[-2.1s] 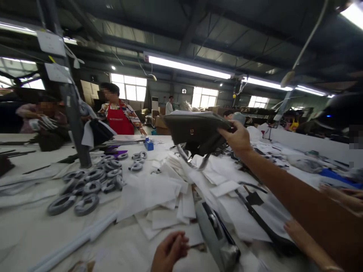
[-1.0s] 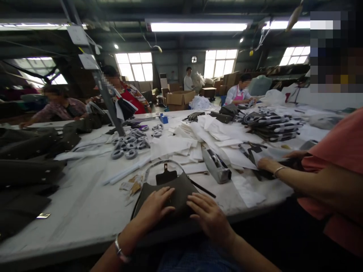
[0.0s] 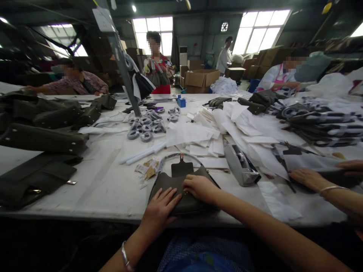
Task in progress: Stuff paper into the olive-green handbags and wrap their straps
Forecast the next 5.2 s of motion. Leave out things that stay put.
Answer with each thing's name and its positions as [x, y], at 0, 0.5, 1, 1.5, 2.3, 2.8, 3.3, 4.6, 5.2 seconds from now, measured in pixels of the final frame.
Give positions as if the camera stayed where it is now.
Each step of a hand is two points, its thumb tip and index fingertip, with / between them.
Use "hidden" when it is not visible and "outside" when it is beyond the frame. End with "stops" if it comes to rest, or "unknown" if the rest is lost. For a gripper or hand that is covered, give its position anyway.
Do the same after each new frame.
olive-green handbag: [181, 192] [182, 192] [183, 191] [188, 192] [191, 194] [190, 187] [186, 197] [189, 191] [189, 191]
wide white paper sheet: [185, 134] [185, 134] [185, 134] [185, 134] [185, 134] [185, 133] [189, 187] [190, 189] [190, 190]
left hand: [174, 213]/[181, 195] [173, 214]/[180, 197] [176, 212]/[182, 193] [180, 212]/[191, 199] [186, 211]/[197, 202] unknown
right hand: [186, 189]/[185, 189] [182, 191]/[186, 191] [202, 207]/[193, 189] [210, 212]/[196, 195] [200, 162]/[195, 158] [189, 139]/[185, 135] [194, 209]/[191, 196] [196, 209]/[185, 194] [197, 206]/[191, 196]

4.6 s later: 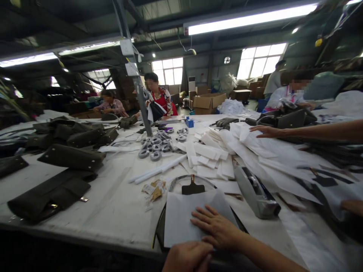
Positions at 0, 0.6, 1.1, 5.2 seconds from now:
wide white paper sheet: [197, 217] [198, 218] [198, 218] [186, 214]
left hand: [203, 251]/[210, 243] [194, 236]/[194, 216] unknown
right hand: [204, 244]/[191, 223] [205, 240]/[198, 226] [205, 240]/[199, 230] [204, 205]/[205, 205]

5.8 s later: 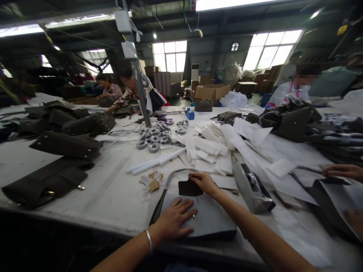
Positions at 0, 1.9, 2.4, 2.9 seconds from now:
left hand: [191, 231]/[198, 211] [186, 238]/[197, 232] unknown
right hand: [191, 177]/[188, 176] [193, 220]/[193, 217] [219, 163]/[223, 156] [226, 163]/[224, 156]

